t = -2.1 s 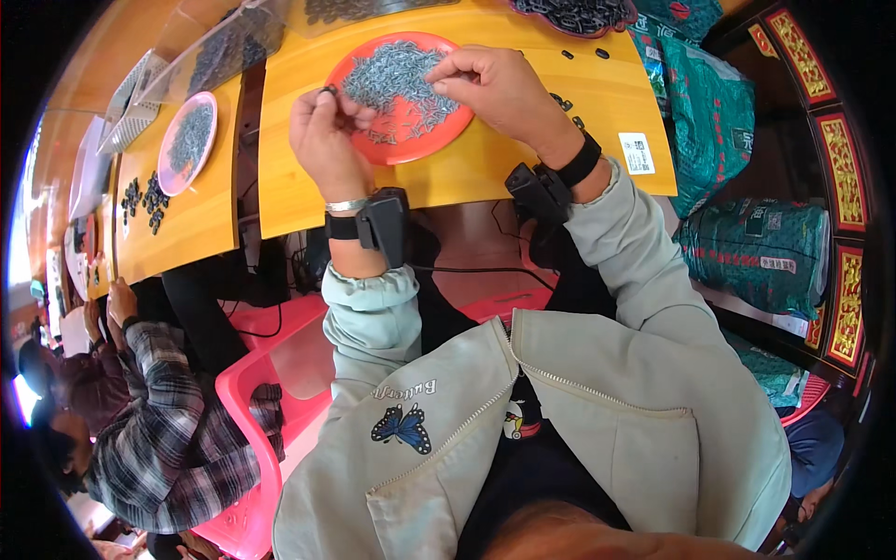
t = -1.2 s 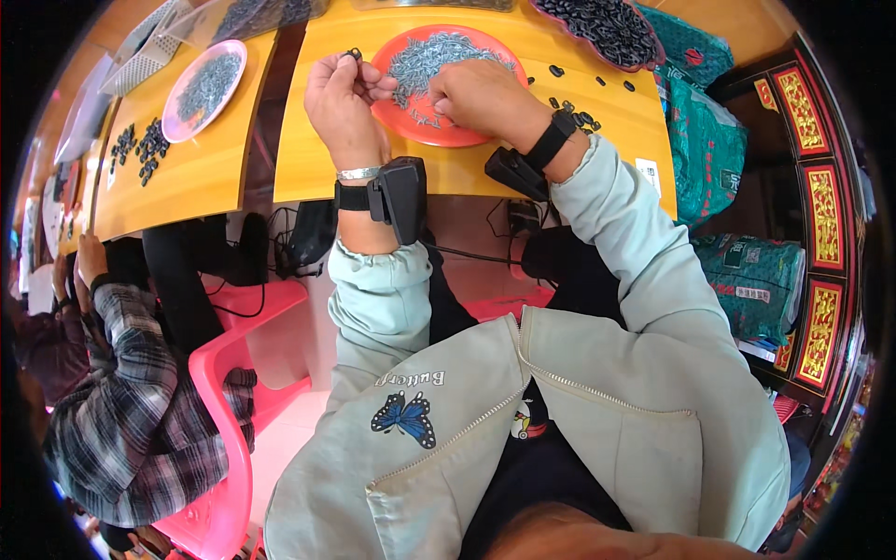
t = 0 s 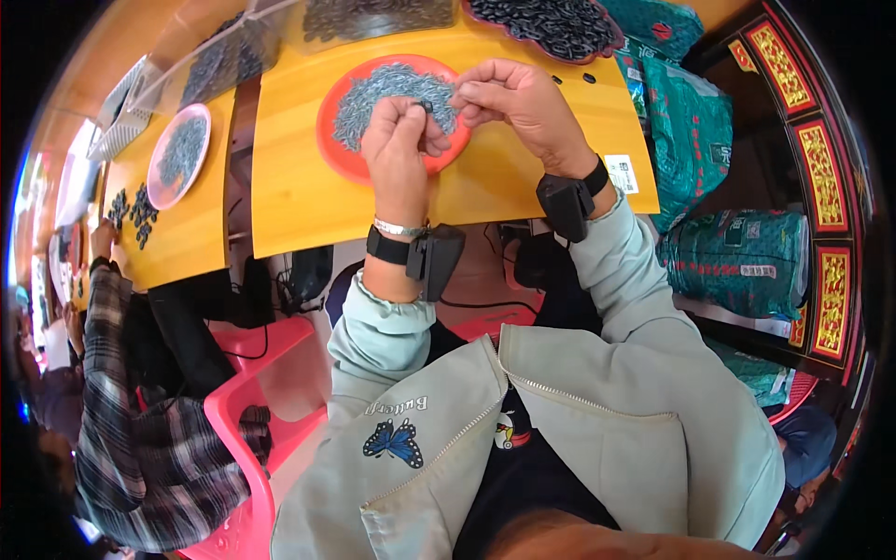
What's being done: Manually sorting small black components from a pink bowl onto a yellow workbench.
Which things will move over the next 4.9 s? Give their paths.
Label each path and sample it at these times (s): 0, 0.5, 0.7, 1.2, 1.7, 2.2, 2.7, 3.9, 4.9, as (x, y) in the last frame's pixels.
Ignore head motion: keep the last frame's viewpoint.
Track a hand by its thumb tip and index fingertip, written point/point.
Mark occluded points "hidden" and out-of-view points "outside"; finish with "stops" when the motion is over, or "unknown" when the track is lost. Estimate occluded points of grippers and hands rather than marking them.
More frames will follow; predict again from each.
small black plastic base piece: (424, 106) (463, 113) (462, 116) (439, 114) (424, 116) (419, 114) hidden (417, 115) hidden
tiny silver metal pin: hidden (466, 103) (462, 106) (434, 106) (419, 108) (417, 107) (417, 109) (413, 109) hidden
left hand: (411, 106)/(420, 109) (450, 114)/(457, 118) (451, 116)/(457, 121) (430, 116)/(431, 120) (416, 118)/(415, 121) (410, 115)/(412, 120) unknown
right hand: (471, 87)/(457, 85) (479, 91)/(464, 92) (473, 96)/(460, 98) (445, 98)/(440, 104) (432, 100)/(430, 100) (428, 97)/(429, 98) (427, 99)/(429, 100) (424, 101)/(424, 104) (420, 86)/(428, 102)

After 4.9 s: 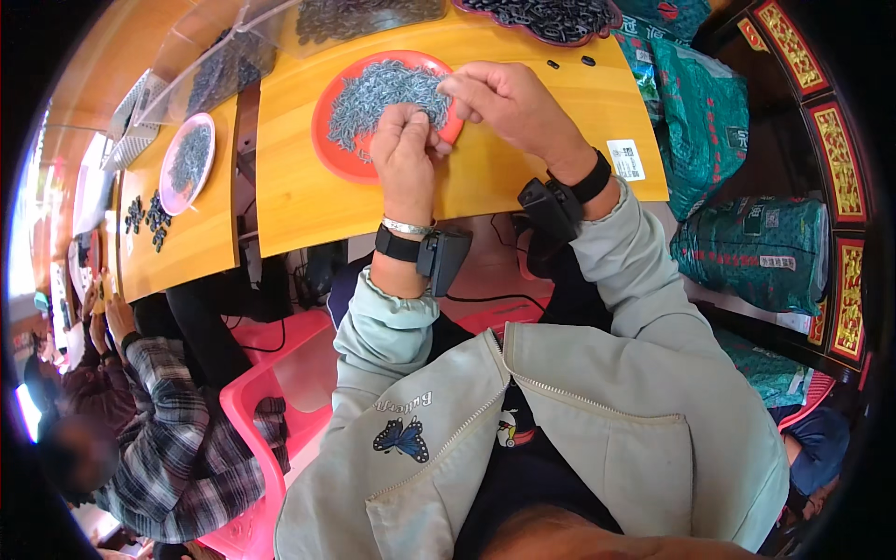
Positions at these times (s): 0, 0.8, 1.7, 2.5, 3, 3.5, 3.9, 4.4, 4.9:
small black oval plastic cap: hidden (466, 87) (480, 74) (439, 119) (429, 120) (426, 113) (432, 120) (436, 119) (429, 119)
left hand: (422, 114)/(429, 122) (389, 108)/(398, 115) (380, 108)/(390, 119) (407, 111)/(420, 118) stops
right hand: (448, 93)/(457, 107) (481, 83)/(480, 81) (484, 82)/(480, 73) (449, 114)/(431, 115) (442, 125)/(421, 113) (438, 118)/(422, 112) (443, 122)/(425, 118) (449, 128)/(424, 118) (439, 125)/(427, 121)

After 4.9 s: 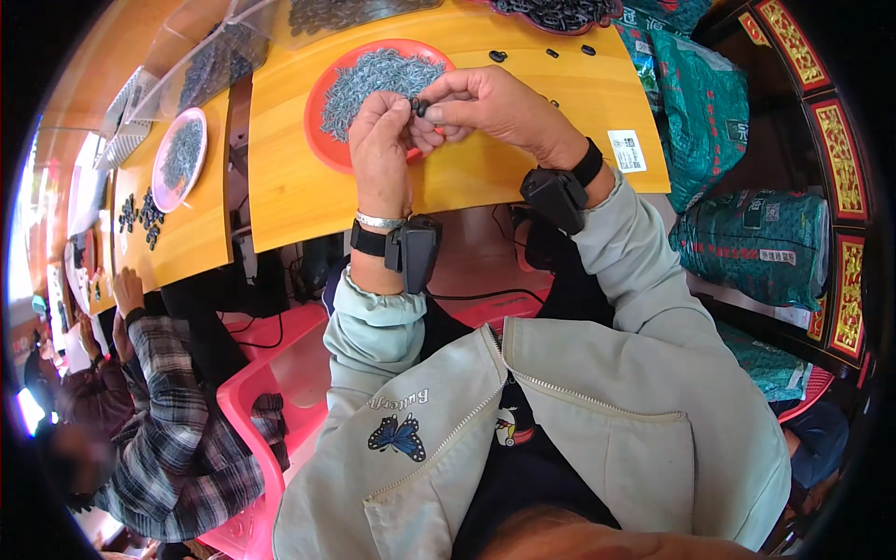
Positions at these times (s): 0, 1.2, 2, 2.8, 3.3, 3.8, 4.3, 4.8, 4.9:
small black oval plastic cap: (421, 108) (432, 104) (422, 111) (422, 108) (428, 106) (428, 110) (437, 93) stops
left hand: (398, 101)/(411, 108) (400, 102)/(414, 107) (397, 99)/(409, 105) (396, 99)/(409, 107) (397, 98)/(410, 106) (395, 99)/(405, 104) (407, 101)/(418, 110) (423, 104)/(431, 115) (424, 104)/(432, 114)
right hand: (432, 113)/(420, 110) (446, 98)/(454, 114) (434, 100)/(423, 104) (438, 110)/(424, 105) (438, 98)/(426, 103) (439, 98)/(432, 105) (450, 82)/(440, 85) (450, 76)/(440, 78) (449, 75)/(441, 78)

